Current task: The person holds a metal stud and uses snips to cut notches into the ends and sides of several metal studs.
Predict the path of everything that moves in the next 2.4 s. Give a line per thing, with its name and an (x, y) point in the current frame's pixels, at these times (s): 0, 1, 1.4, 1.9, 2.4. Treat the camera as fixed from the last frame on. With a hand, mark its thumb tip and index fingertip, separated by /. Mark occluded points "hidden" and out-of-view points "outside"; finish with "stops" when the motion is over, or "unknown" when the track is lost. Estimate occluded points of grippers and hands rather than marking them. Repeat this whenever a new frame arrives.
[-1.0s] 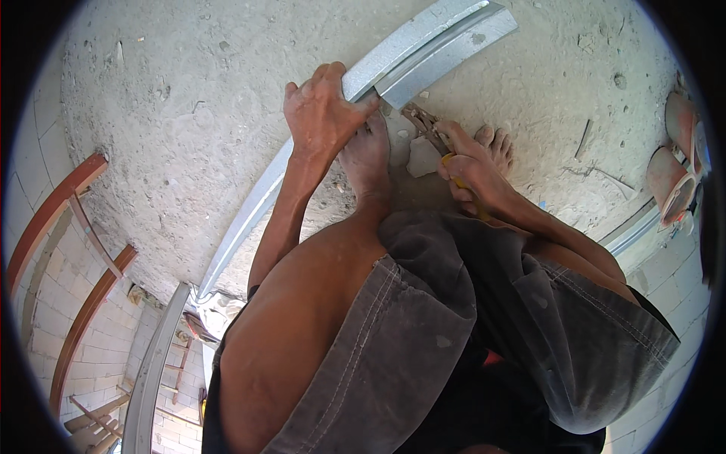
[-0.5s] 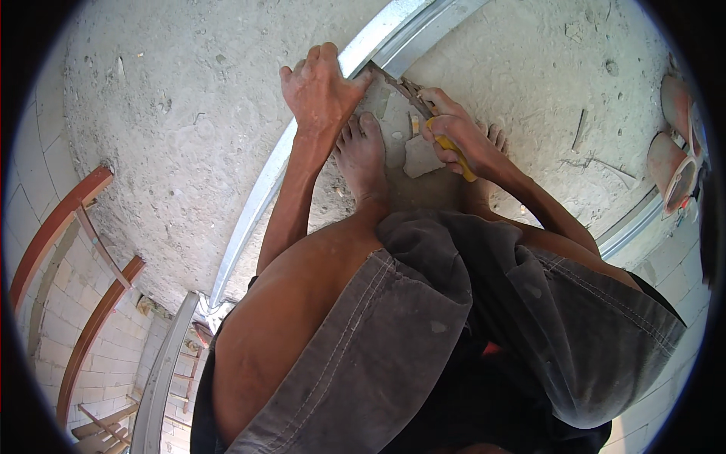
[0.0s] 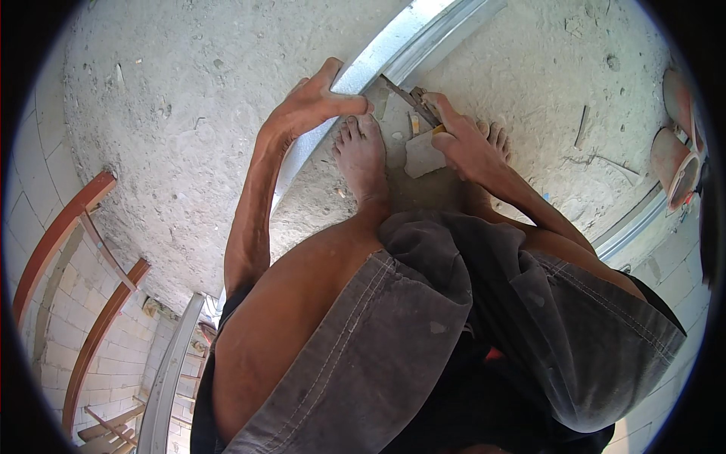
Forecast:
long galvanized metal stud: (346, 84) (377, 85) stops
yellow-handled tin snips: (431, 119) (455, 130) (462, 130) (463, 117) (454, 115)
left hand: (365, 112)/(343, 68) (389, 119)/(361, 73) (387, 121)/(367, 72) (398, 120)/(369, 70) (395, 122)/(366, 67)
right hand: (438, 136)/(431, 103) (476, 135)/(458, 110) (478, 164)/(462, 131) (474, 145)/(474, 106) (462, 141)/(467, 98)

